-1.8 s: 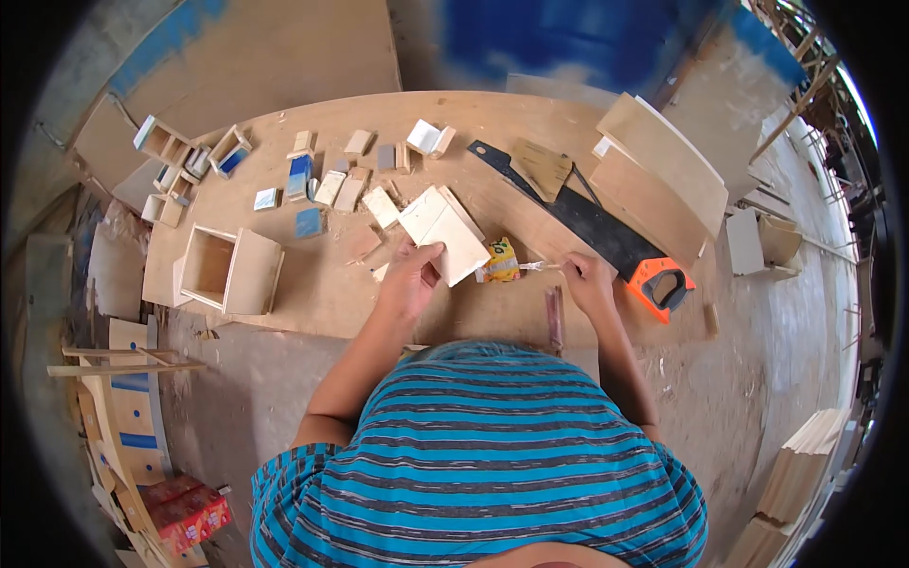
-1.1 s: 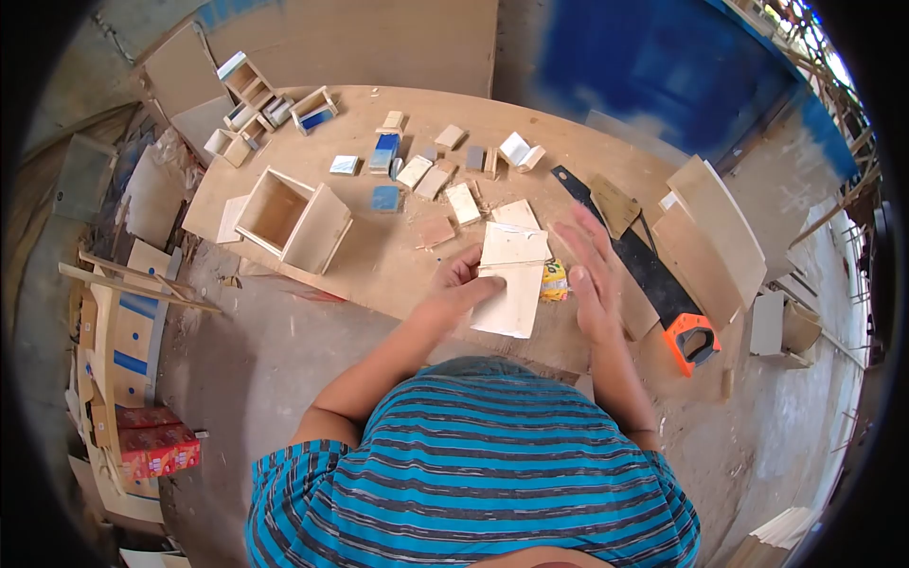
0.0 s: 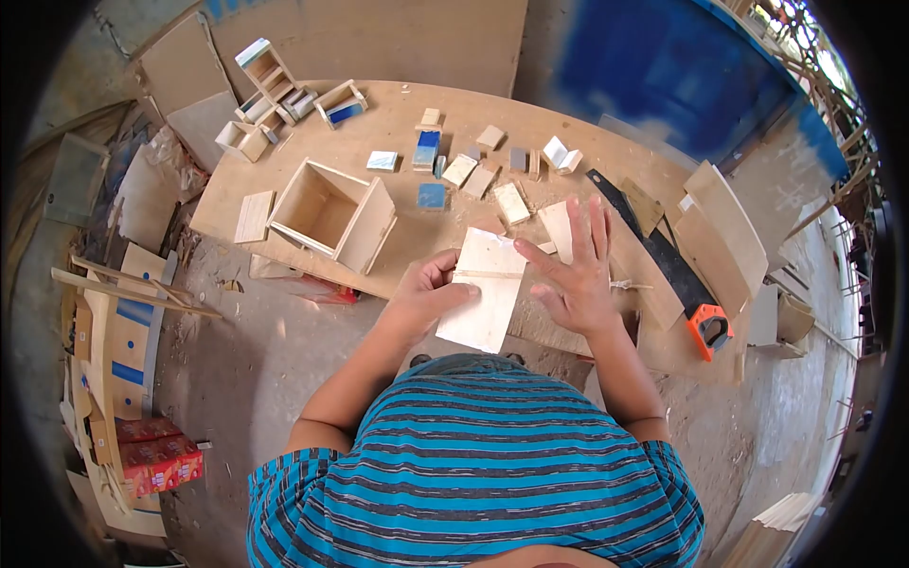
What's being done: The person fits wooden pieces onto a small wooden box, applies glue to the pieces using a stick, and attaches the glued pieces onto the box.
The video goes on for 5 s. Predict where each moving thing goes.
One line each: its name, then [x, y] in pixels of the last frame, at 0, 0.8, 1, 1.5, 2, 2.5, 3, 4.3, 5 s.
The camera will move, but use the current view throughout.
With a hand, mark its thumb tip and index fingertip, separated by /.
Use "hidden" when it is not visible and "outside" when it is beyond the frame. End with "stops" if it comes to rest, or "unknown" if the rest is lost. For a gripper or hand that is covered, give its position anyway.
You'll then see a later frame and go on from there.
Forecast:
pale wooden panel with a cross seam: [483, 290] [462, 241] [465, 242] [434, 249] [305, 272] [301, 190] [297, 200] [291, 199] [308, 187]
left hand: [476, 290]/[487, 258] [451, 242]/[454, 218] [453, 242]/[460, 217] [423, 261]/[436, 234] [305, 279]/[305, 244] [252, 276]/[244, 254] [269, 253]/[256, 232] [267, 234]/[267, 216] [309, 216]/[284, 184]
right hand: [529, 287]/[521, 245] [548, 305]/[500, 282] [548, 303]/[502, 283] [477, 265]/[446, 236] [364, 312]/[316, 255] [332, 183]/[299, 164] [326, 182]/[291, 177] [322, 177]/[280, 163] [337, 164]/[332, 164]

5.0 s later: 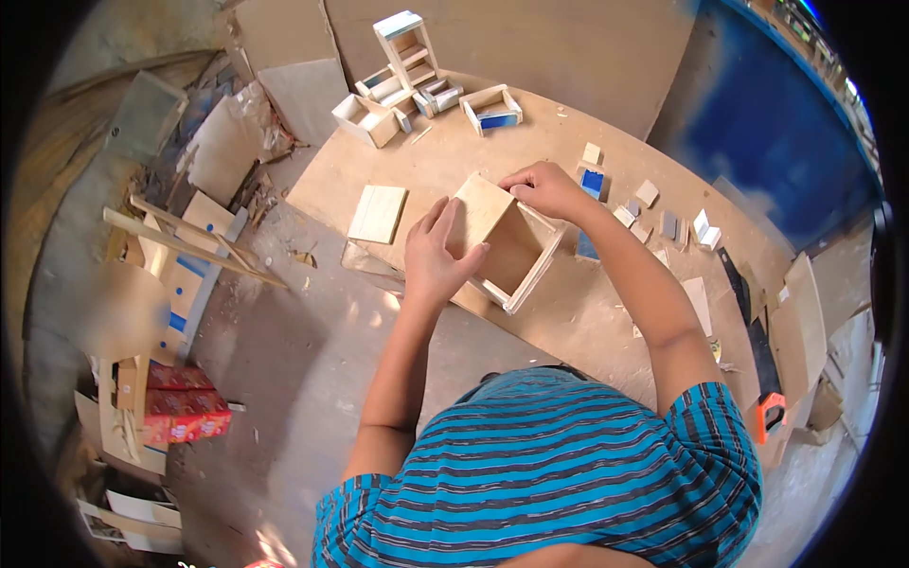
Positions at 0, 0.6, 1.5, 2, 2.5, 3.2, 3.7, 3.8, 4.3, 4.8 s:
pale wooden panel with a cross seam: [479, 210] [477, 212] [471, 216] [473, 218] [473, 218] [461, 231] [458, 234] [468, 220] stops
left hand: [480, 248]/[453, 200] [480, 247]/[454, 202] [466, 252]/[434, 202] [469, 260]/[437, 211] [469, 259]/[437, 212] [462, 276]/[418, 219] [424, 236]/[423, 220] [420, 238]/[416, 218] [418, 340]/[414, 343] [443, 340]/[443, 356]
right hand: [513, 191]/[502, 187] [491, 186]/[491, 181] [497, 190]/[496, 169] [540, 224]/[537, 213] [541, 224]/[531, 210] [508, 227]/[456, 200] [502, 227]/[450, 208] [505, 222]/[455, 192] [678, 290]/[677, 282] [743, 317]/[743, 315]

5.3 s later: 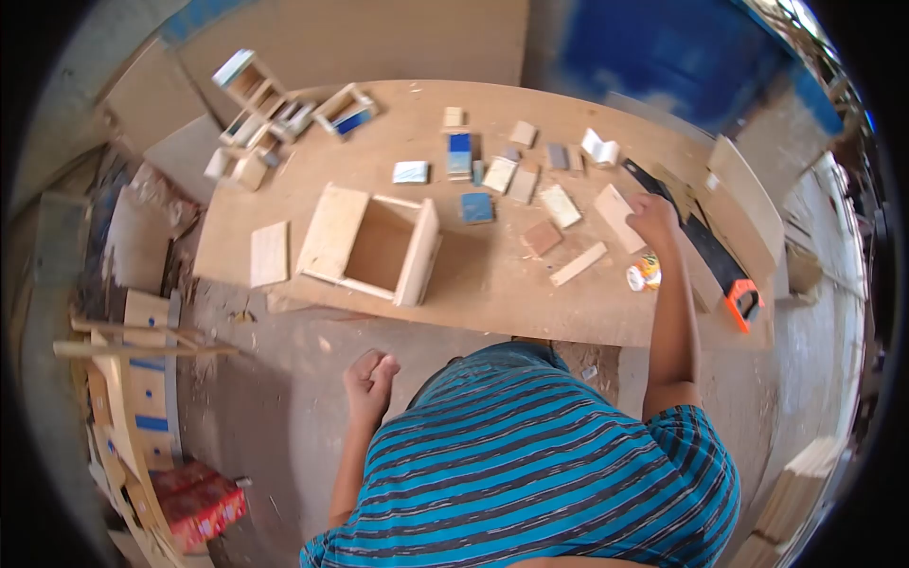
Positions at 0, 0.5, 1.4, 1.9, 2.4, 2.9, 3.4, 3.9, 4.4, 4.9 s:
pinkish wooden panel with a small hole: [621, 217] [438, 313] [370, 260] [366, 263] [379, 257] stops
left hand: [390, 356]/[392, 371] [441, 346]/[465, 339] [372, 320]/[350, 299] [389, 311]/[358, 280] [395, 307]/[361, 278] [394, 303]/[351, 269] [392, 305]/[348, 270] [396, 304]/[365, 276] [386, 312]/[374, 295] [387, 314]/[374, 292]
right hand: [627, 219]/[632, 207] [527, 285]/[520, 278] [428, 200]/[424, 195] [424, 213]/[428, 197] [425, 218]/[426, 196] [421, 225]/[428, 203] [431, 208]/[428, 199] [430, 210]/[427, 203] [429, 221]/[421, 208] [426, 217]/[420, 207]

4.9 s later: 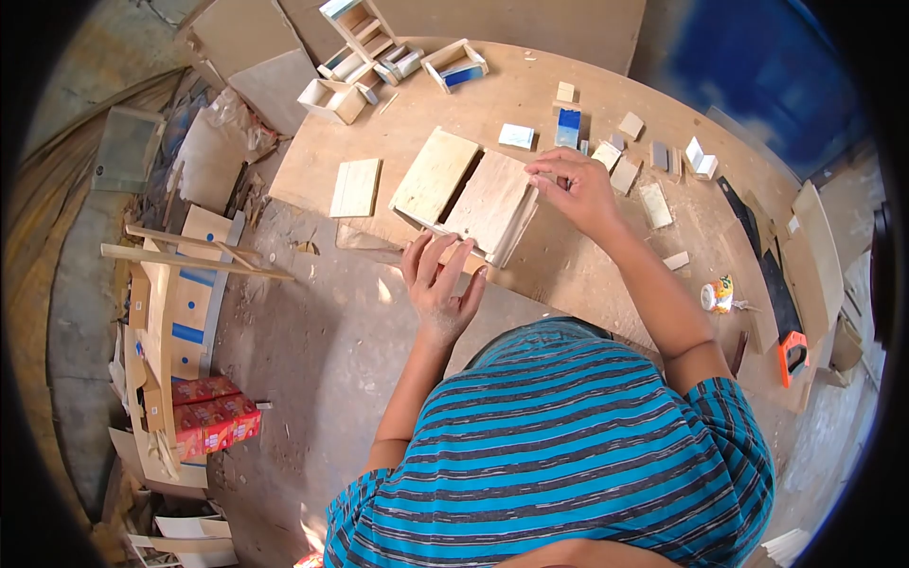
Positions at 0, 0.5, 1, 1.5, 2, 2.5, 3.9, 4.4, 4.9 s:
pinkish wooden panel with a small hole: [489, 202] [490, 202] [491, 203] [490, 203] [493, 202] [487, 205] [590, 293] [665, 272] [666, 243]
left hand: [474, 268]/[469, 242] [474, 267]/[469, 241] [475, 268]/[471, 241] [477, 271]/[472, 242] [452, 292]/[444, 265] [432, 316]/[426, 296] [587, 297]/[595, 286] [674, 313]/[686, 241] [711, 314]/[721, 276]
right hand: [536, 181]/[531, 170] [538, 180]/[534, 171] [540, 182]/[535, 171] [539, 181]/[534, 171] [581, 183]/[581, 169] [539, 224]/[486, 173] [622, 308]/[614, 287] [737, 305]/[737, 286] [757, 316]/[757, 304]

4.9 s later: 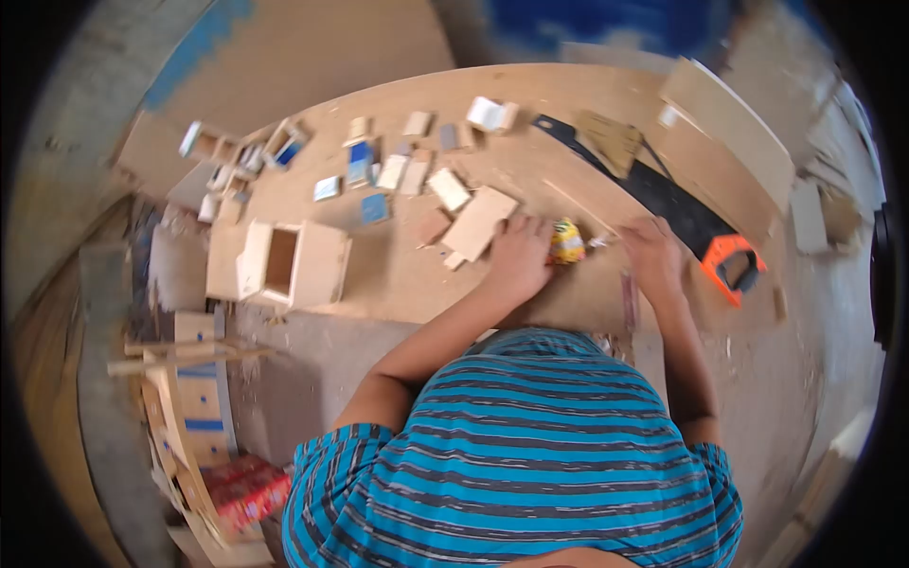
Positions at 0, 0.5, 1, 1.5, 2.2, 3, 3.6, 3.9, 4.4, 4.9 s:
pinkish wooden panel with a small hole: [479, 223] [479, 223] [479, 223] [479, 223] [479, 223] [479, 223] [491, 208] [476, 210] [511, 229] [516, 240]
thin glue applicator stick: [608, 241] [570, 253] [550, 280] [545, 282] [554, 277] [576, 263] [625, 199] [584, 189] [546, 175] [547, 189]
small yellow glue cup: [565, 241] [531, 246] [518, 274] [502, 282] [506, 275] [524, 254] [572, 254] stops
left hand: [556, 269]/[550, 224] [555, 268]/[538, 234] [544, 273]/[525, 246] [543, 271]/[515, 246] [521, 243]/[504, 231] [547, 252]/[527, 227] [501, 232]/[490, 201] [455, 201]/[464, 192] [490, 219]/[500, 198] [487, 231]/[500, 209]
right hand: [632, 246]/[626, 232] [571, 260]/[565, 251] [558, 280]/[542, 268] [557, 286]/[550, 278] [588, 289]/[579, 283] [600, 259]/[582, 260] [648, 214]/[636, 203] [621, 201]/[603, 192] [591, 183]/[571, 177] [593, 209]/[574, 191]

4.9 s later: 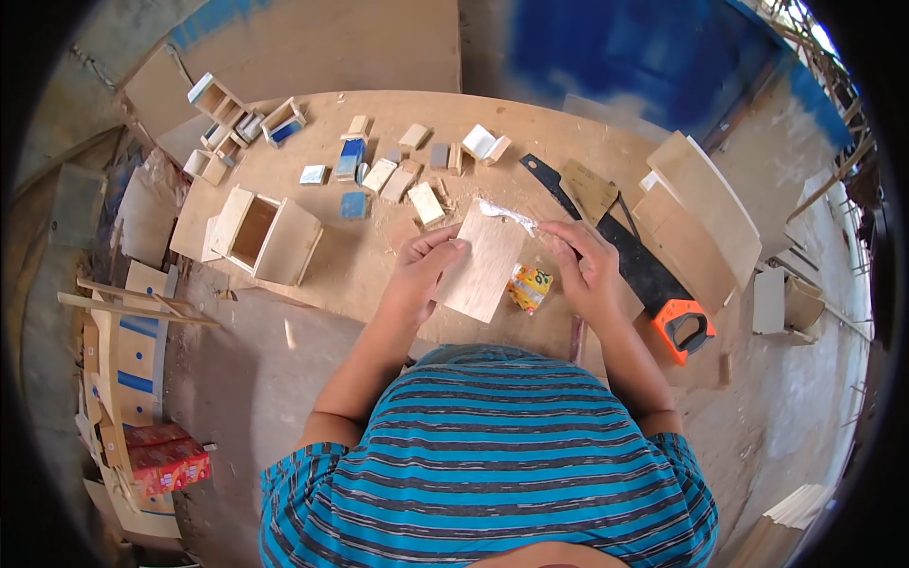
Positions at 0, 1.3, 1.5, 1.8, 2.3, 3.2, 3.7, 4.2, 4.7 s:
pinkish wooden panel with a small hole: [481, 261] [472, 297] [467, 299] [465, 290] [465, 228] [451, 209] [455, 207] [456, 211] [487, 248]
thin glue applicator stick: [521, 220] [542, 244] [535, 252] [542, 261] [538, 251] [510, 252] [513, 258] [543, 231] [537, 210]
left hand: [458, 244]/[474, 228] [463, 272]/[480, 259] [462, 276]/[479, 265] [458, 267]/[472, 258] [443, 222]/[453, 209] [432, 219]/[427, 200] [435, 221]/[431, 196] [434, 223]/[428, 200] [463, 251]/[467, 219]
right hand: [559, 246]/[546, 226] [587, 246]/[567, 239] [574, 243]/[557, 240] [578, 249]/[561, 248] [572, 246]/[553, 241] [546, 267]/[531, 253] [553, 273]/[540, 262] [576, 255]/[567, 241] [573, 232]/[562, 217]

